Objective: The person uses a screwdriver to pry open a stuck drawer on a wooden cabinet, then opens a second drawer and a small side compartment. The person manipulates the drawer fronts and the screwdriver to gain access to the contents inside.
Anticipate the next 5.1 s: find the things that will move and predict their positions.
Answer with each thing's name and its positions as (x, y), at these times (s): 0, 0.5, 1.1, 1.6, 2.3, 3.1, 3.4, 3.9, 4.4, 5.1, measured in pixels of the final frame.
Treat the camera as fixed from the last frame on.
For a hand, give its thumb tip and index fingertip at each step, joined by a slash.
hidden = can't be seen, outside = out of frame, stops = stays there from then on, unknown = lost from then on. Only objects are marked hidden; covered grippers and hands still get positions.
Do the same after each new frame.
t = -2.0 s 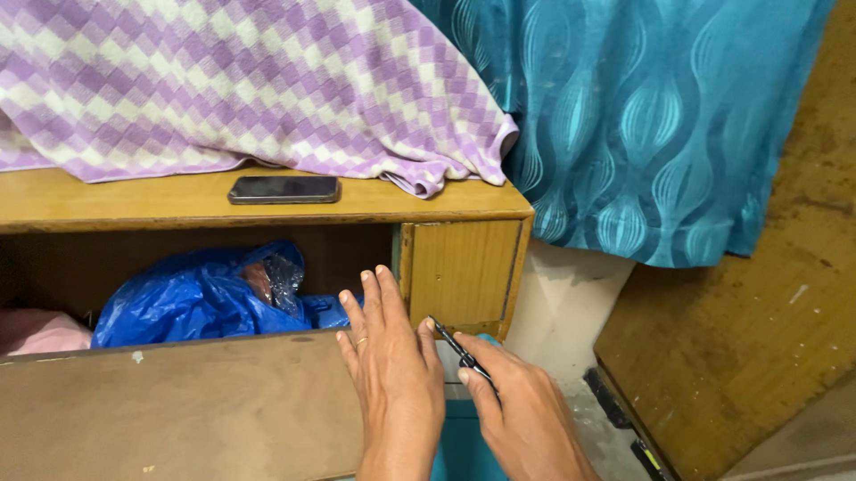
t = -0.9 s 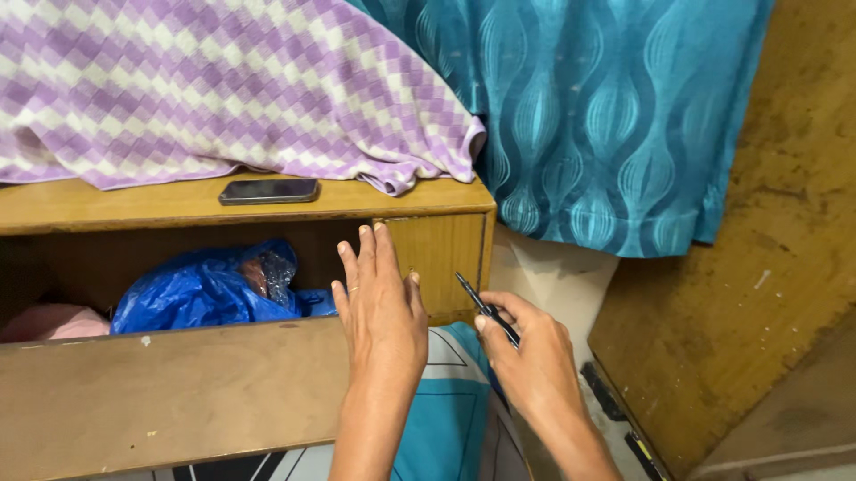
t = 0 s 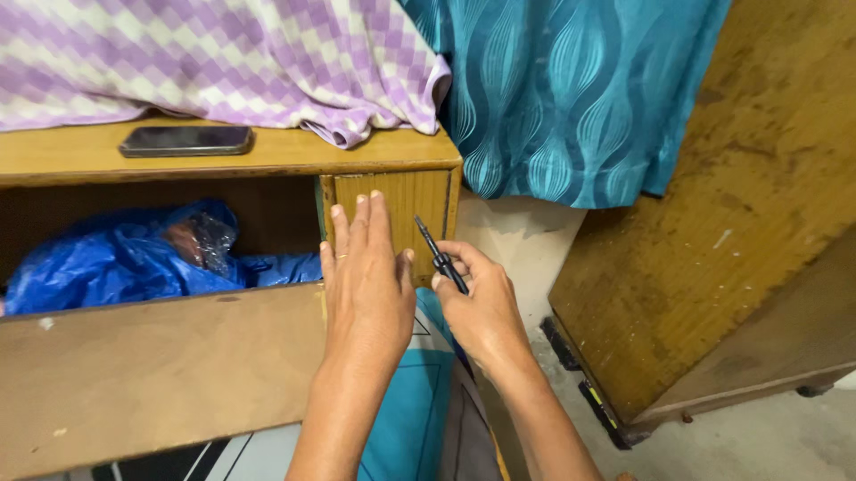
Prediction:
black screwdriver: (443, 261) (413, 252) (392, 265) (393, 279) (402, 265) (392, 264) (387, 265) (377, 275) (376, 267) (369, 261)
left hand: (403, 256)/(373, 194) (387, 250)/(351, 216) (380, 265)/(355, 235) (371, 283)/(348, 263) (388, 270)/(374, 235) (374, 273)/(363, 249) (373, 263)/(371, 263) (370, 250)/(376, 262) (366, 247)/(372, 260) (368, 244)/(379, 258)
right hand: (437, 279)/(436, 249) (411, 268)/(412, 247) (391, 277)/(390, 258) (391, 290)/(393, 272) (400, 274)/(402, 258) (391, 272)/(394, 255) (389, 274)/(390, 264) (382, 264)/(375, 265) (378, 256)/(373, 259) (376, 250)/(366, 258)

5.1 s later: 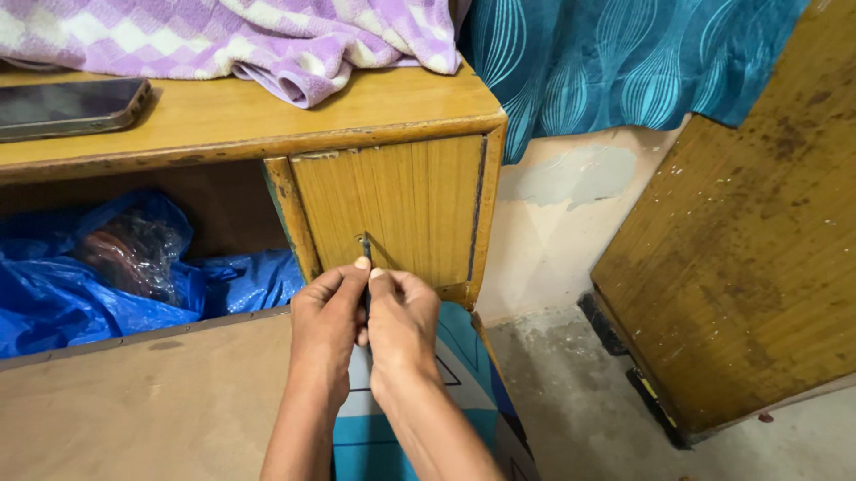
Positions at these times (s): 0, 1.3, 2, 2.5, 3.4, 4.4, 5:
black screwdriver: (366, 286) (352, 231) (167, 22) outside (315, 255) (347, 299) (355, 304)
left hand: (362, 261)/(381, 280) (344, 225)/(324, 176) (91, 2)/outside outside (261, 224)/(264, 172) (324, 285)/(290, 250) (327, 285)/(293, 250)
right hand: (376, 267)/(361, 280) (345, 260)/(342, 219) (246, 119)/outside outside (306, 275)/(313, 243) (339, 312)/(345, 290) (346, 316)/(351, 301)

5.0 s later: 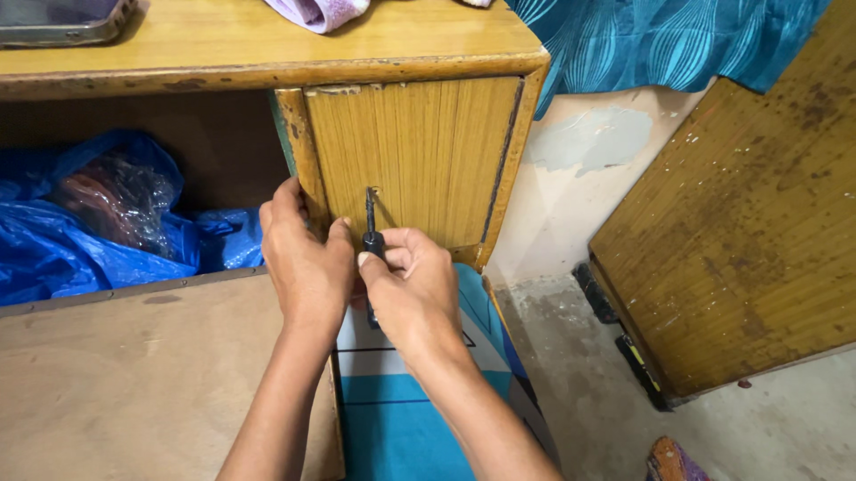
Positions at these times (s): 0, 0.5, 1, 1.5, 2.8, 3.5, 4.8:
black screwdriver: (373, 244) (378, 249) (386, 241) (387, 238) (392, 233) (391, 225) (388, 220)
left hand: (340, 223)/(301, 181) (351, 231)/(293, 176) (355, 222)/(299, 179) (360, 215)/(305, 179) (353, 205)/(309, 187) (362, 210)/(305, 194) (358, 185)/(290, 182)
right hand: (363, 257)/(368, 241) (373, 259)/(375, 247) (378, 253)/(375, 242) (383, 249)/(379, 237) (396, 218)/(391, 224) (383, 220)/(390, 231) (385, 215)/(380, 235)

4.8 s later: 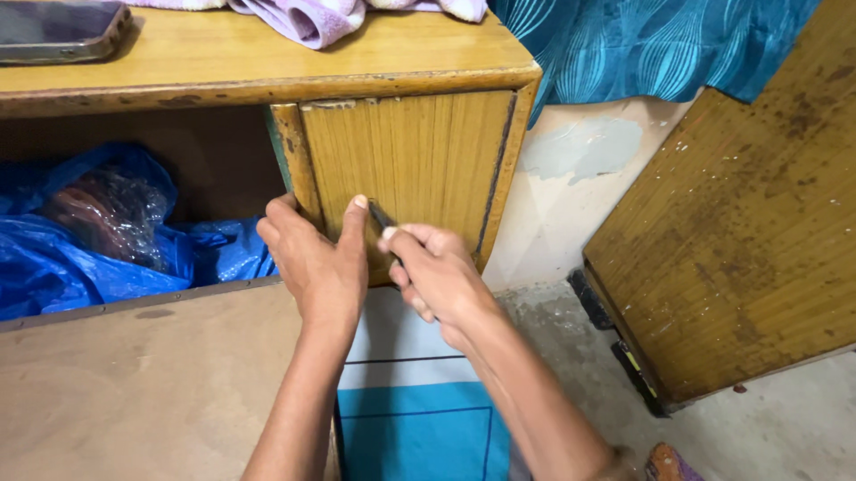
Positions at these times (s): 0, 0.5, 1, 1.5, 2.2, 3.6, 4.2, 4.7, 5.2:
left hand: (360, 202)/(294, 198) (354, 212)/(299, 194) (351, 236)/(300, 198) (351, 233)/(298, 197) (357, 238)/(298, 196) (359, 246)/(295, 189) (357, 249)/(305, 210) (371, 243)/(372, 234) (381, 218)/(393, 233)
right hand: (386, 230)/(381, 250) (386, 242)/(384, 256) (385, 240)/(380, 251) (384, 238)/(380, 262) (378, 236)/(371, 253) (384, 239)/(379, 253) (382, 249)/(398, 238) (385, 247)/(383, 240) (389, 244)/(393, 242)

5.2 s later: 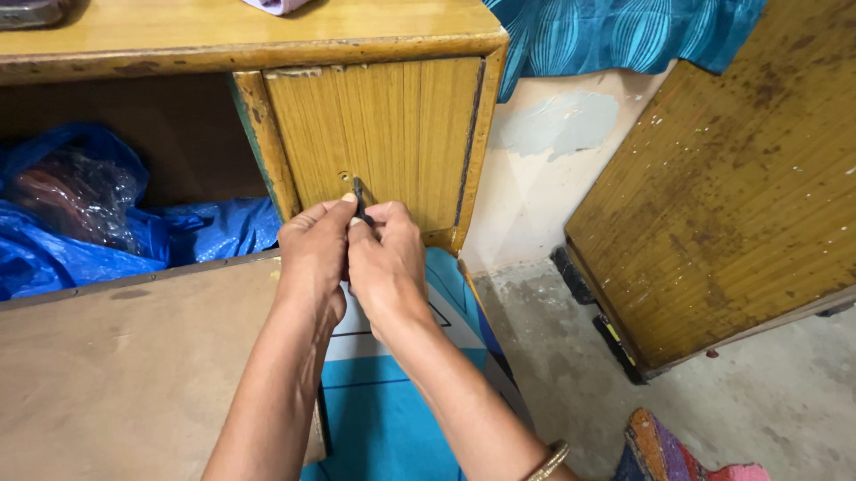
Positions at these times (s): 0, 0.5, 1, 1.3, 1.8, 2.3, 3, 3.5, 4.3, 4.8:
left hand: (348, 194)/(361, 210) (351, 201)/(357, 216) (354, 195)/(358, 209) (355, 198)/(359, 212) (354, 199)/(354, 199) (350, 192)/(350, 192) (351, 199)/(348, 191) (344, 189)/(348, 205) (344, 186)/(344, 199) (345, 177)/(364, 185)
right hand: (356, 221)/(361, 219) (355, 227)/(352, 221) (359, 218)/(353, 220) (358, 221)/(355, 225) (358, 224)/(355, 219) (353, 220)/(355, 208) (355, 230)/(357, 226) (351, 212)/(347, 211) (343, 229)/(356, 234) (344, 206)/(357, 203)

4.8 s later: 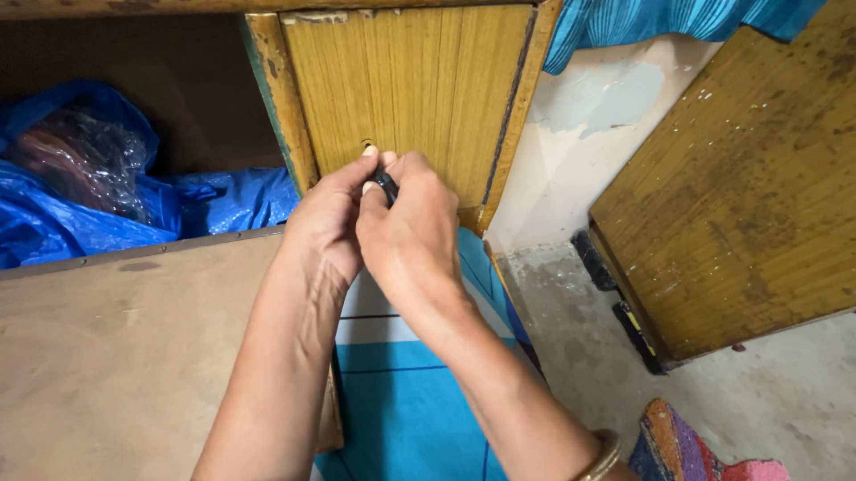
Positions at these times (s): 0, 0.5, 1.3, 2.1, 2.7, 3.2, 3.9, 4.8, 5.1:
black screwdriver: (383, 180) (392, 172) (405, 179) (402, 184) (398, 190) (400, 188) (396, 186) (394, 181) (367, 226)
left hand: (371, 147)/(390, 156) (376, 146)/(393, 154) (372, 154)/(393, 166) (381, 160)/(395, 169) (373, 165)/(378, 167) (359, 151)/(338, 154) (339, 127)/(259, 24) (323, 123)/(299, 18) (316, 114)/(293, 4)
right hand: (372, 176)/(385, 174) (381, 176)/(390, 184) (396, 186)/(405, 191) (392, 192)/(404, 195) (389, 196)/(403, 193) (389, 194)/(394, 194) (388, 193)/(395, 181) (385, 189)/(395, 178) (358, 237)/(361, 219)

